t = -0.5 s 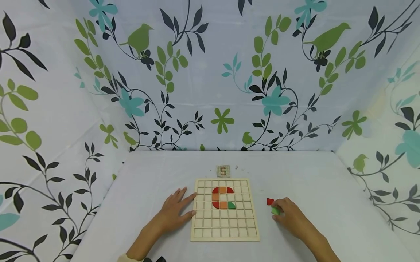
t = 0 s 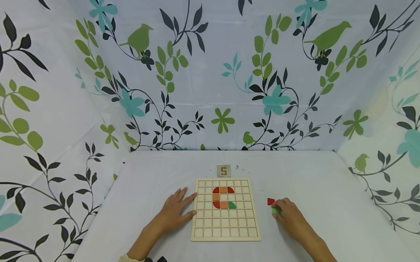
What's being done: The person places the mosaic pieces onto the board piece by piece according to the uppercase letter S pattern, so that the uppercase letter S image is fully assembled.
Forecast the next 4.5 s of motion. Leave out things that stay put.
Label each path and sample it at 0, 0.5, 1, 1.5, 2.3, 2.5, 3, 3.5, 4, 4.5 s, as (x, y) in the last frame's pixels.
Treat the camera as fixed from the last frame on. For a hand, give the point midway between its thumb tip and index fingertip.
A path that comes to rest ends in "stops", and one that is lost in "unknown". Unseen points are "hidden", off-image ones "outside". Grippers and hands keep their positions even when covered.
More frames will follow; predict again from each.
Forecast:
light green square mosaic piece: (276, 211) (269, 209) (248, 207) (235, 212) stops
red quarter-circle mosaic piece: (291, 215) (291, 215) (291, 215) (291, 215) (291, 215) (291, 215) (291, 215) (287, 215) (273, 215) (273, 219)
right hand: (268, 212) (262, 210) (242, 209) (230, 216) (229, 216) (231, 217) (275, 213) (278, 216) (266, 217) (266, 222)

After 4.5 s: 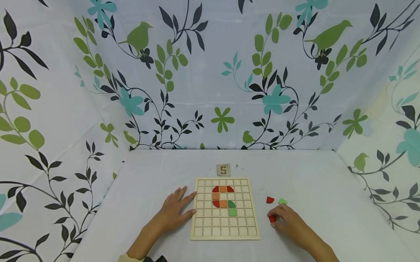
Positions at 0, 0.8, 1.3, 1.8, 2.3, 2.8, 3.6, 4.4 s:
red quarter-circle mosaic piece: (272, 218) (251, 214) (235, 220) stops
light green square mosaic piece: (283, 202) (283, 202) (283, 202) (283, 202) (283, 202) (283, 202) (281, 203) (276, 210)
right hand: (266, 221) (245, 215) (229, 224) (229, 224) (230, 221) (273, 198) (275, 203) (270, 211)

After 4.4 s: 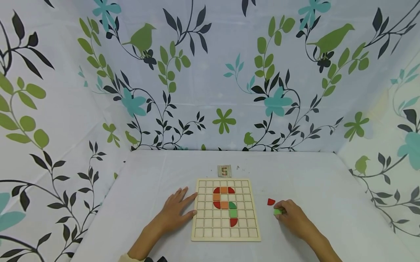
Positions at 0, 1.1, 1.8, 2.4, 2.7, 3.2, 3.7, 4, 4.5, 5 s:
light green square mosaic piece: (278, 212) (229, 220) (226, 223) stops
red quarter-circle mosaic piece: (271, 202) (271, 202) (271, 202) (271, 202) (271, 202) (269, 204) (269, 206) (267, 210) (249, 205) (219, 217)
right hand: (271, 212) (223, 222) (222, 225) (231, 215) (259, 200) (264, 206) (264, 209) (261, 212) (243, 208) (214, 218)

